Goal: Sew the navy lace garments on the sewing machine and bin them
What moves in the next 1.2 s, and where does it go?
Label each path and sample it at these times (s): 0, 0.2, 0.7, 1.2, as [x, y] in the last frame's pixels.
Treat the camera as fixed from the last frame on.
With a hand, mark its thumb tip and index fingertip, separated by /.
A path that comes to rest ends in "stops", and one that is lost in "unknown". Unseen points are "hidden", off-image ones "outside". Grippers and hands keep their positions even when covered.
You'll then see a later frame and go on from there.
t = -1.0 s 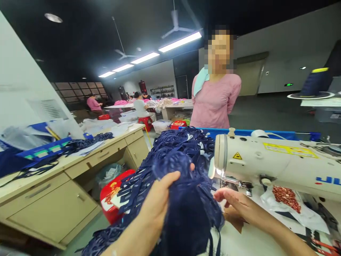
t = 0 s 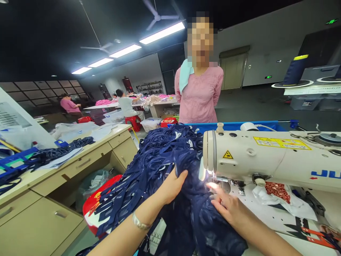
left hand: [189, 170]/[188, 163] [194, 163]/[195, 155] [194, 162]/[193, 151] [190, 167]/[184, 150]
right hand: [213, 200]/[206, 187] [217, 199]/[209, 192] [226, 203]/[211, 191] [220, 198]/[209, 192]

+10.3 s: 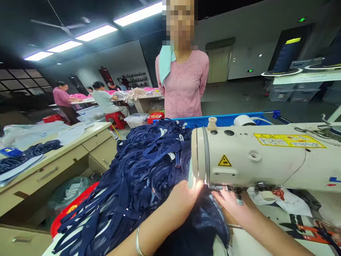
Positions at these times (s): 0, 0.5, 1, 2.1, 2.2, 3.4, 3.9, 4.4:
navy lace bra: [201, 219] [200, 221] [184, 211] [172, 202] [173, 202] [173, 195] [172, 197] [172, 193]
left hand: [198, 191]/[206, 188] [203, 190]/[211, 187] [183, 189]/[190, 189] [172, 183]/[177, 164] [182, 171]/[182, 155] [192, 201]/[195, 183] [200, 190]/[202, 191] [208, 195]/[208, 195]
right hand: [224, 196]/[211, 189] [213, 191]/[208, 186] unknown

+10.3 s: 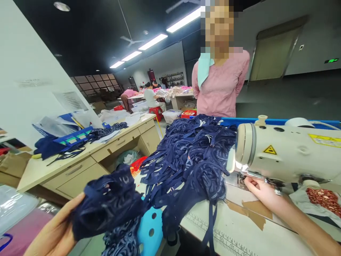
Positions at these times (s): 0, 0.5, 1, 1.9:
navy lace bra: hidden [212, 198] [226, 197] [221, 197]

